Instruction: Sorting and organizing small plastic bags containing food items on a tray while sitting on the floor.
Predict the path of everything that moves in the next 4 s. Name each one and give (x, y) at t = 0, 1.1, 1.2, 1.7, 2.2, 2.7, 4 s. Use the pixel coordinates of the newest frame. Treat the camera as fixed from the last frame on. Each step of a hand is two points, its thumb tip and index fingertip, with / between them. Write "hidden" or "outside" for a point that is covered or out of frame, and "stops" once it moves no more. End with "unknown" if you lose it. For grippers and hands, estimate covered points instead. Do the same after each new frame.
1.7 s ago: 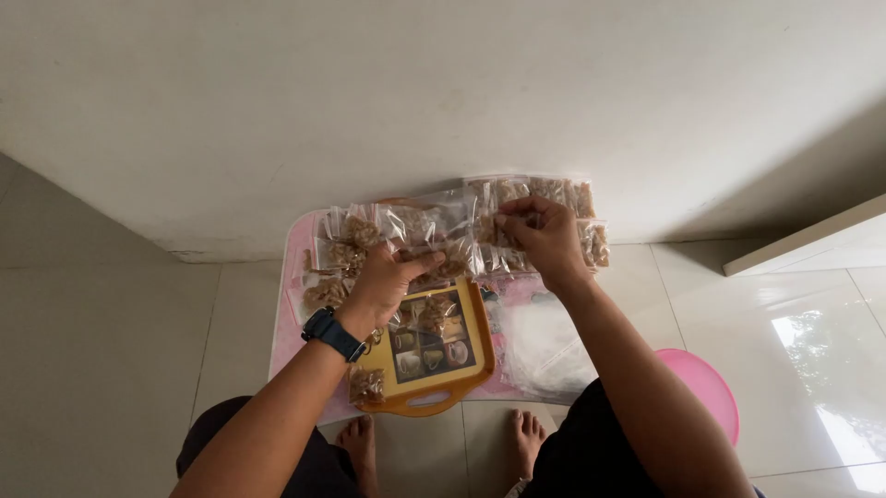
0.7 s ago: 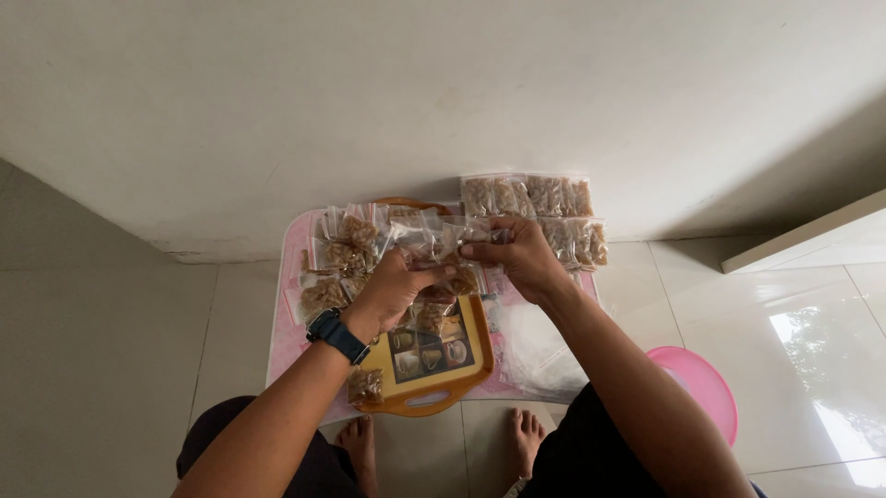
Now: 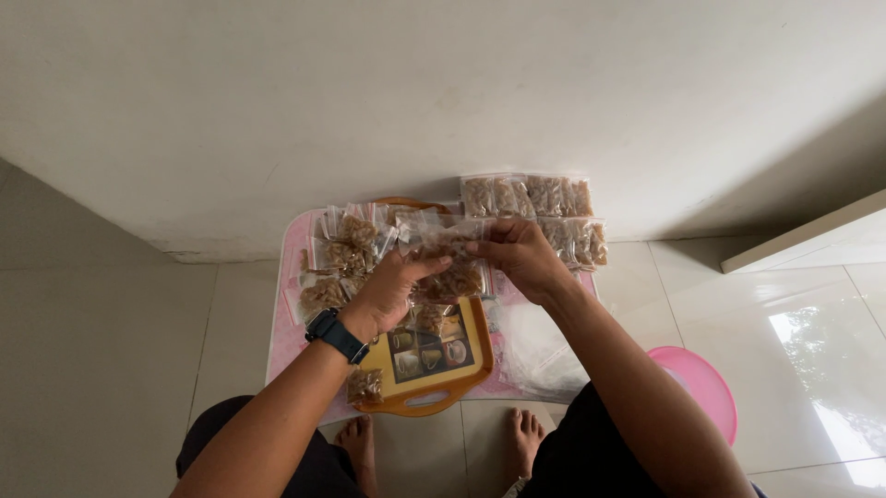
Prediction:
left hand: (449, 260)/(447, 252) (445, 255)/(454, 260) (444, 249)/(451, 254) (456, 255)/(457, 260) (432, 254)/(436, 265) (429, 260)/(438, 260) (434, 239)/(435, 242)
right hand: (467, 249)/(469, 233) (470, 246)/(473, 231) (469, 246)/(473, 229) (459, 250)/(471, 231) (474, 237)/(481, 223) (471, 253)/(469, 236) (473, 267)/(476, 240)

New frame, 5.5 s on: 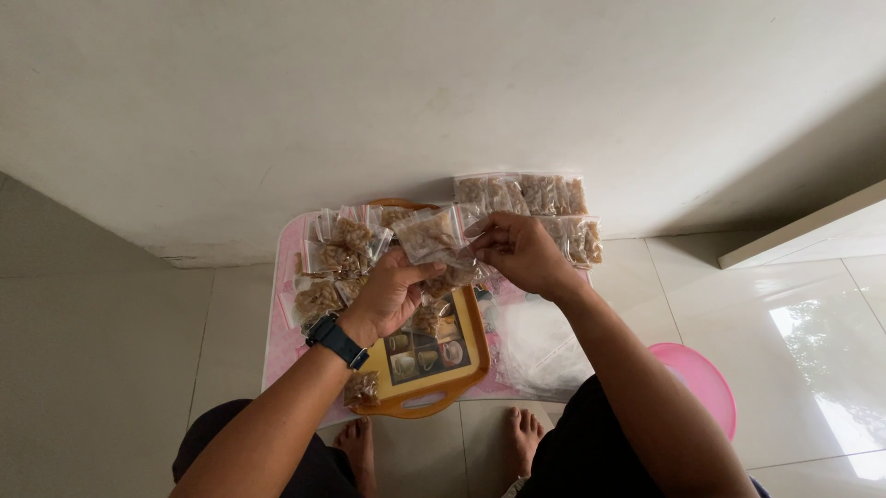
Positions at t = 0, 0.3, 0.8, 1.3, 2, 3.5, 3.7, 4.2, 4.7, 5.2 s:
large clear plastic bag holding snack packets: (440, 248) (440, 247) (440, 242) (436, 240) (445, 245) (427, 240) (424, 241) (417, 237) (396, 231) (410, 238)
small zip packet of brown snacks: (431, 318) (431, 318) (431, 318) (431, 318) (431, 318) (431, 318) (431, 318) (423, 317) (439, 291) (492, 238)
left hand: (441, 263)/(440, 251) (443, 269)/(440, 253) (443, 273)/(437, 248) (422, 251)/(424, 242) (434, 254)/(439, 250) (412, 233)/(406, 252) (418, 232)/(415, 243) (392, 235)/(398, 257) (377, 219)/(369, 253) (388, 228)/(370, 268)
right hand: (479, 258)/(474, 234) (470, 259)/(477, 240) (470, 252)/(478, 236) (464, 257)/(463, 248) (470, 262)/(466, 239) (459, 285)/(455, 279) (428, 322)/(426, 296) (424, 331)/(426, 313) (456, 289)/(450, 267) (483, 248)/(484, 229)

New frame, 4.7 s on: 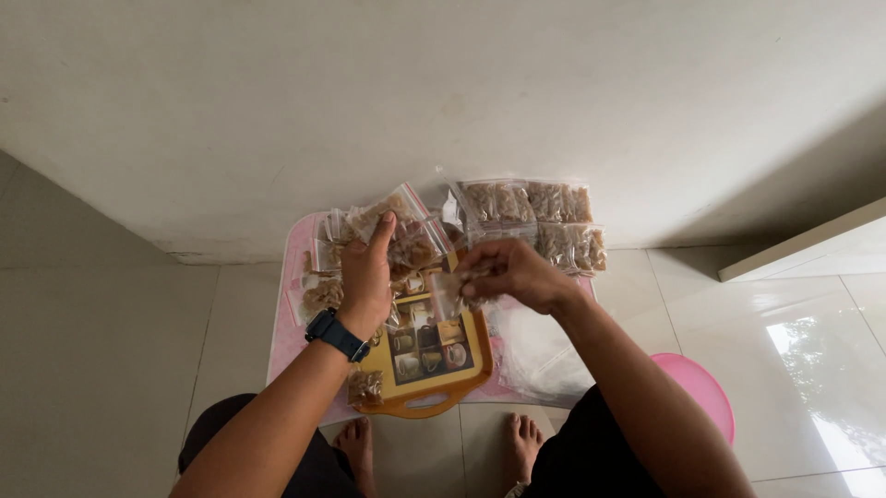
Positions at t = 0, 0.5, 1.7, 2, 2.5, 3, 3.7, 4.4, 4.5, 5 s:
large clear plastic bag holding snack packets: (407, 232) (420, 240) (429, 246) (430, 246) (436, 250) (443, 259) stops
small zip packet of brown snacks: (454, 292) (507, 241) (516, 234) (516, 234) (500, 247) (499, 253) (488, 252) (477, 253) (474, 253) hidden
left hand: (388, 219)/(379, 254) (399, 230)/(379, 268) (408, 235)/(387, 273) (410, 233)/(389, 271) (420, 240)/(395, 277) (434, 261)/(432, 275) (442, 268)/(432, 272) (444, 269)/(432, 270) (449, 265)/(438, 263) (425, 249)/(417, 275)
right hand: (464, 292)/(459, 270) (493, 252)/(494, 234) (507, 223)/(514, 209) (494, 241)/(505, 211) (502, 236)/(503, 223) (502, 224)/(500, 222) (487, 236)/(490, 231) (475, 246)/(485, 237) (471, 254)/(481, 241) (477, 249)/(485, 233)

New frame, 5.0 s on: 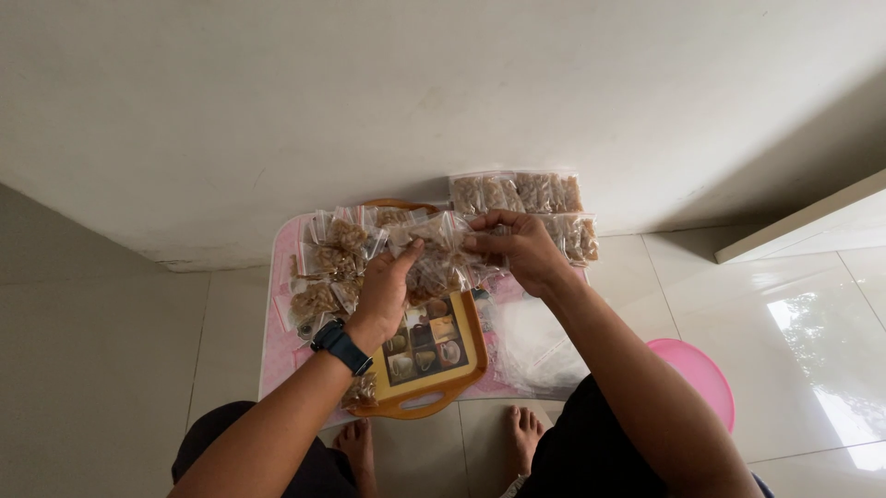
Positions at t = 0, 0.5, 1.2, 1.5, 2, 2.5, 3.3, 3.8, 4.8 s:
left hand: (414, 245)/(406, 272) (414, 240)/(408, 267) (418, 232)/(426, 253) (418, 226)/(425, 236) (417, 233)/(411, 234) (418, 229)/(408, 236) (426, 228)/(417, 234) (422, 234)/(441, 239) (433, 259)/(442, 255)
right hand: (464, 242)/(471, 226) (472, 237)/(471, 222) (474, 235)/(478, 212) (467, 244)/(480, 207) (467, 253)/(463, 215) (456, 272)/(443, 213) (466, 253)/(470, 207) (462, 272)/(453, 216) (472, 251)/(482, 239)

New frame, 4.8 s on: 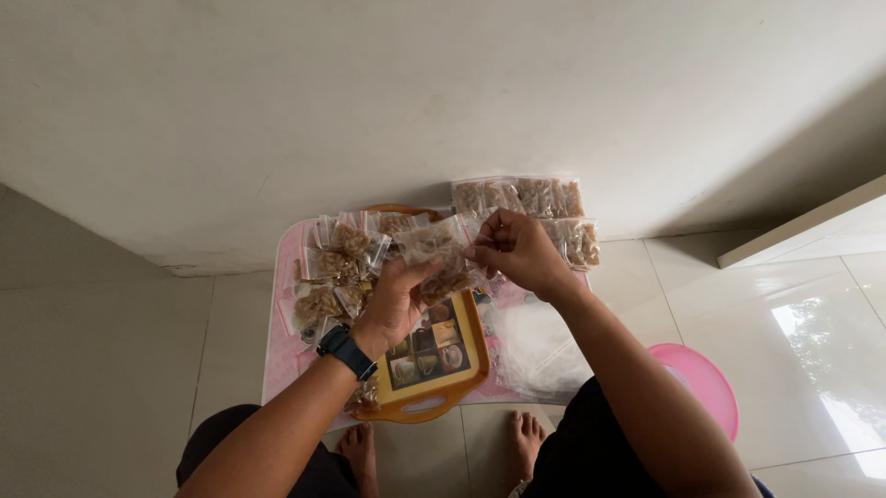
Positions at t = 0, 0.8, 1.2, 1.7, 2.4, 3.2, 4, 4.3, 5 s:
large clear plastic bag holding snack packets: (442, 259) (446, 260) (446, 262) (449, 265) (448, 261) (453, 262) stops
left hand: (434, 261)/(442, 257) (447, 273)/(447, 261) (446, 266)/(445, 257) (452, 282)/(453, 265) (449, 277)/(450, 260) (461, 290)/(459, 268) (460, 296)/(463, 268) (457, 291)/(458, 259) (460, 301)/(464, 260)
right hand: (473, 254)/(482, 241) (486, 246)/(481, 225) (487, 260)/(473, 233) (488, 255)/(479, 227) (493, 255)/(481, 213) (459, 260)/(491, 175) (459, 263)/(480, 180) (464, 276)/(472, 186) (460, 274)/(463, 203)

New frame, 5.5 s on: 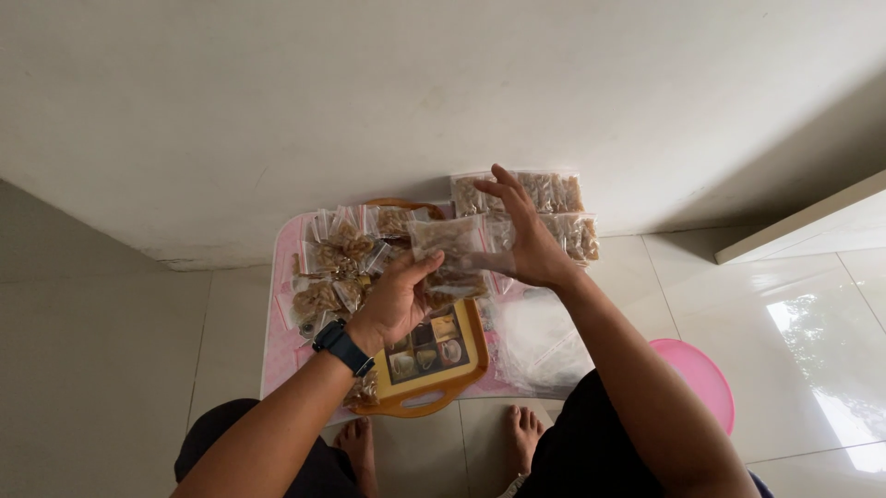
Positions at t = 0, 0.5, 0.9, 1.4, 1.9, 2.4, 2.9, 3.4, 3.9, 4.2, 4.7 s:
left hand: (439, 254)/(447, 248) (432, 251)/(435, 241) (440, 251)/(447, 243) (450, 262)/(454, 249) (452, 268)/(455, 251) (432, 239)/(451, 248) (422, 242)/(442, 250) (440, 260)/(449, 253) (437, 252)/(442, 250) (438, 252)/(443, 249) (446, 270)/(447, 253)
right hand: (463, 269)/(475, 185) (476, 235)/(481, 231) (468, 240)/(462, 233) (467, 228)/(470, 246) (466, 245)/(465, 242) (461, 240)/(463, 235) (465, 259)/(468, 255) (469, 261)/(478, 260) (454, 257)/(471, 263) (462, 267)/(476, 265) (461, 268)/(479, 262)

